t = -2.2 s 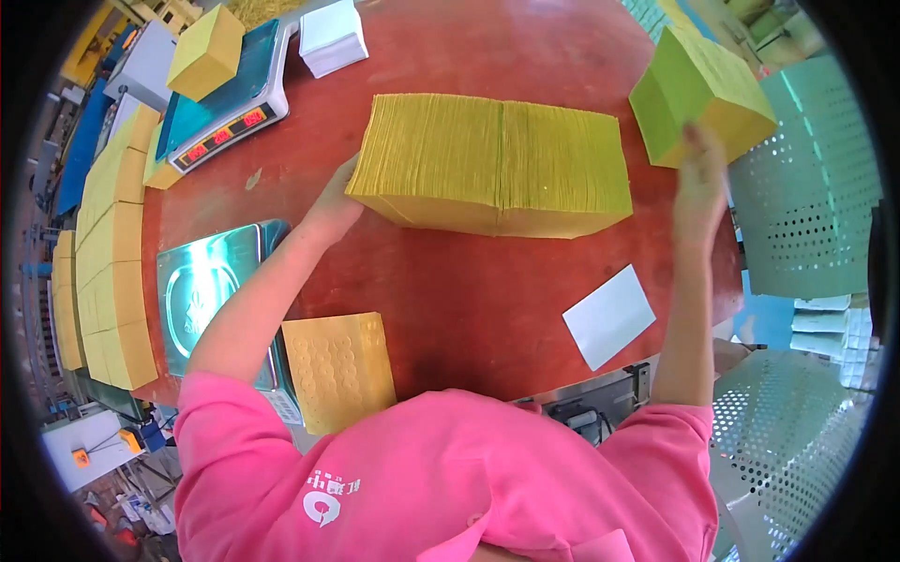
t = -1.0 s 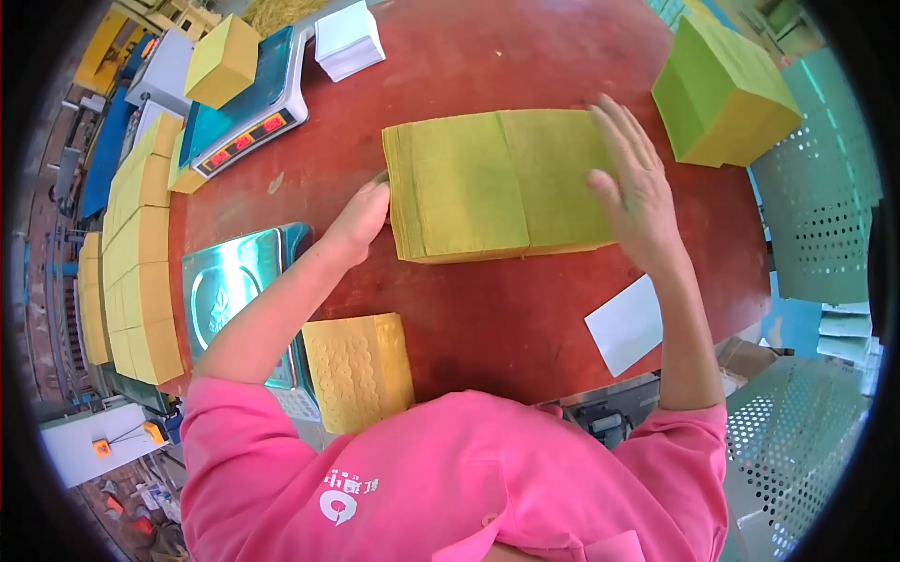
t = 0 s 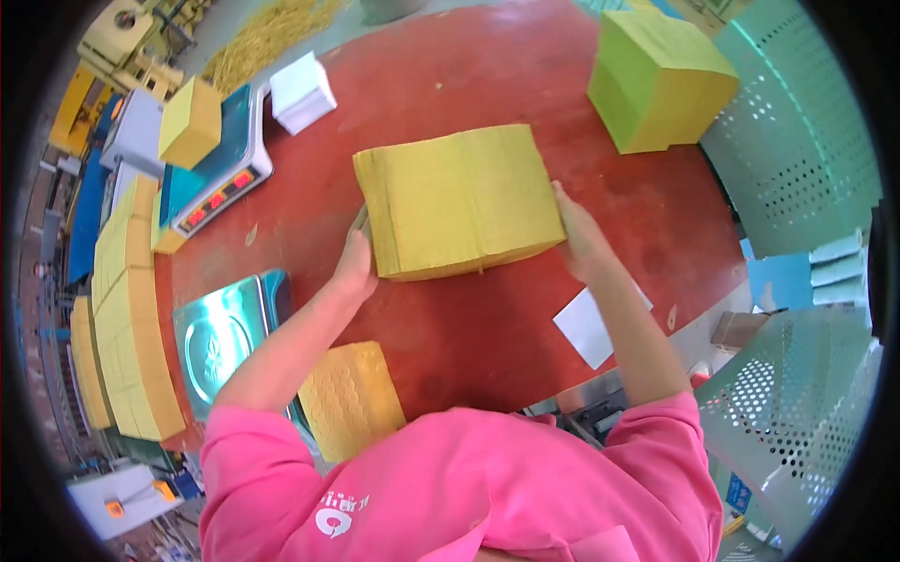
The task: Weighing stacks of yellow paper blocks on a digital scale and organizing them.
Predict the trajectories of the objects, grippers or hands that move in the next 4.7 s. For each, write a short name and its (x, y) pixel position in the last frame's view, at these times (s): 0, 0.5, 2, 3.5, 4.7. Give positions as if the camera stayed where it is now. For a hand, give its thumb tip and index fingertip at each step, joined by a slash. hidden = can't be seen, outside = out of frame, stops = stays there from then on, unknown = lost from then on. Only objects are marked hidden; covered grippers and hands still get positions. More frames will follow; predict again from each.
tall double stack of yellow paper: (461, 201) (475, 148) (591, 77) (600, 83) (605, 86)
left hand: (379, 206)/(392, 195) (401, 102)/(407, 103) (561, 97)/(620, 56) (585, 89)/(614, 39) (592, 77)/(616, 47)
right hand: (554, 186)/(528, 189) (540, 158)/(515, 159) (576, 160)/(582, 159) (589, 125)/(590, 134) (591, 124)/(589, 131)

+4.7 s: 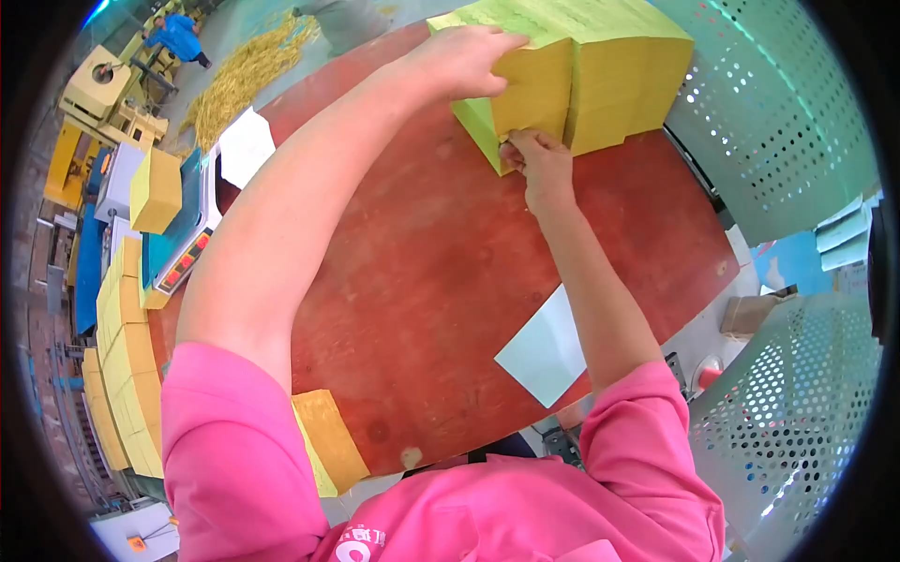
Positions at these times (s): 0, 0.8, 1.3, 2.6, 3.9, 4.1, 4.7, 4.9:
tall double stack of yellow paper: (517, 87) (517, 91) (521, 89) (519, 95) hidden hidden (499, 82) (499, 82)
left hand: (495, 81)/(522, 39) (494, 125)/(542, 75) (492, 108)/(537, 54) (503, 70)/(518, 24) outside outside (369, 514)/(371, 501) (366, 517)/(366, 507)
right hand: (514, 134)/(512, 142) (512, 138)/(512, 149) (511, 139)/(509, 148) (519, 138)/(519, 144) (577, 428)/(574, 420) (501, 453)/(497, 446) (431, 406)/(431, 398) (420, 376)/(422, 369)

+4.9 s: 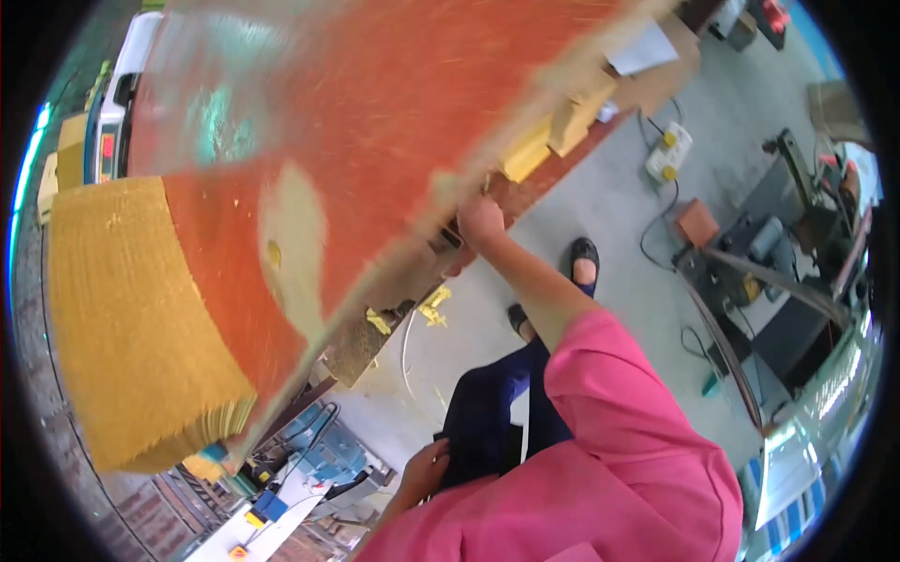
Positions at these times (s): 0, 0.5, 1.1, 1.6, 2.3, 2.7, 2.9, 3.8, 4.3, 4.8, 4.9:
blue-handled scissors: (456, 228) (500, 280) (564, 360) hidden hidden hidden hidden hidden hidden hidden hidden
left hand: (447, 457)/(445, 439) (443, 435)/(441, 419) (405, 496)/(417, 474) unknown
right hand: (467, 209)/(468, 199) (476, 221)/(482, 207) (558, 352)/(565, 345) unknown

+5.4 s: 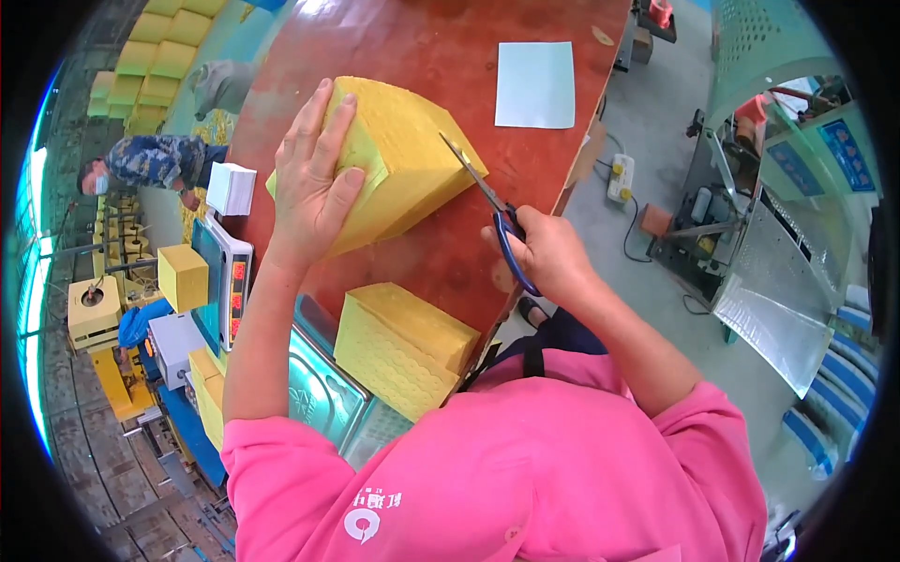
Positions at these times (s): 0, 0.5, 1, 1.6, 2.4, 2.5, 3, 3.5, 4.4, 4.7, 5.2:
tall double stack of yellow paper: (382, 164) (385, 166) (387, 168) (387, 165) (388, 164) (388, 164) (383, 167) (374, 163) (363, 175) stops
blue-handled scissors: (498, 211) (493, 202) (612, 259) (499, 214) (486, 200) (488, 199) (500, 218) (571, 178) (521, 281) hidden hidden
right hand: (485, 233)/(521, 241) (481, 225)/(521, 232) (586, 251)/(567, 267) (487, 239)/(521, 247) (481, 224)/(516, 228) (483, 223)/(516, 228) (493, 246)/(511, 253) (620, 200)/(619, 196) (533, 290)/(532, 282) (502, 262)/(503, 251) (468, 276)/(468, 267)

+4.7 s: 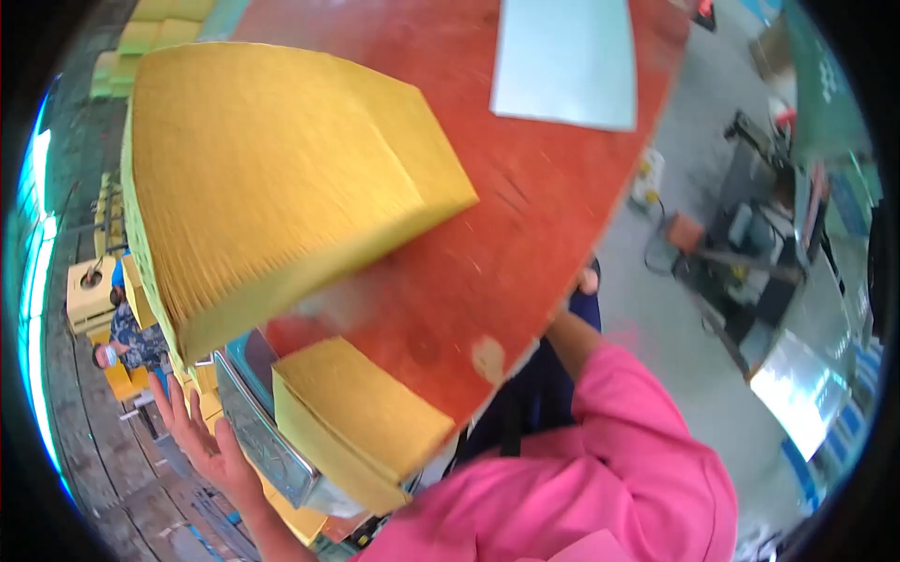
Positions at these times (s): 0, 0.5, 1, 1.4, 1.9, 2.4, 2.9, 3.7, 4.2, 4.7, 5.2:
tall double stack of yellow paper: (281, 190) (281, 190) (281, 190) (282, 189) (279, 43) outside outside stops
yellow paper block: hidden hidden hidden (277, 520) (277, 520) (277, 520) (277, 520) (301, 501) (357, 528) (259, 489) (238, 450)
left hand: (211, 409)/(168, 369) (192, 404)/(171, 352) (143, 380)/(208, 315) (192, 323)/(299, 281) (194, 77)/(242, 67) outside (225, 477)/(238, 417) (284, 500)/(273, 498) (351, 538)/(325, 529) (274, 497)/(262, 468) (279, 494)/(286, 485)
right hand: (505, 271)/(507, 257) (462, 288)/(462, 276) (537, 377)/(538, 373) (441, 131)/(381, 45) (400, 26)/outside outside (321, 336)/(316, 343) (392, 534)/(402, 533) (386, 538)/(377, 520) outside/(255, 548) (249, 494)/(220, 477)

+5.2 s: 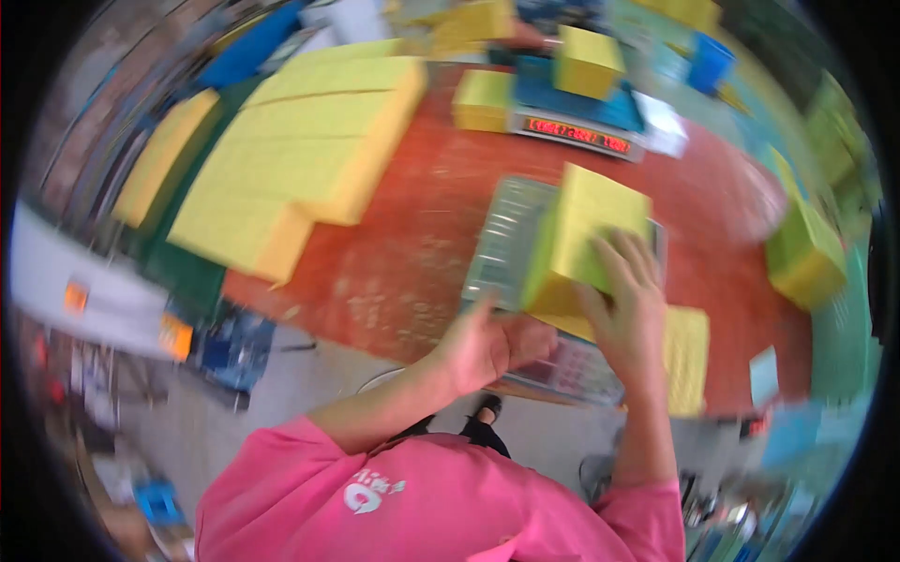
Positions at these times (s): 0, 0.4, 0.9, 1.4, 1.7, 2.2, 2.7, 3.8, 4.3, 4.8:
yellow paper block: (588, 247) (597, 258) (597, 258) (597, 258) (597, 258) (597, 258) (597, 258) (568, 285) (583, 272) (583, 272)
yellow paper block: (335, 180) (339, 187) (358, 287) (339, 329) (327, 332) (394, 289) (636, 197) (602, 185) (606, 230) (606, 230)
left hand: (507, 290)/(542, 306) (354, 186)/(323, 162) (329, 310)/(353, 264) (302, 335)/(337, 337) (300, 351)/(317, 331) (326, 316)/(353, 295) (609, 151)/(601, 171) (565, 191)/(569, 178) (388, 236)/(407, 235) (385, 291)/(399, 292)
right hand: (593, 287)/(610, 245) (525, 325)/(521, 281) (385, 288)/(390, 250) (352, 340)/(375, 309) (345, 349)/(369, 336) (497, 343)/(508, 309) (678, 206)/(651, 209) (660, 209)/(633, 192) (675, 380)/(657, 361) (561, 433)/(552, 421)

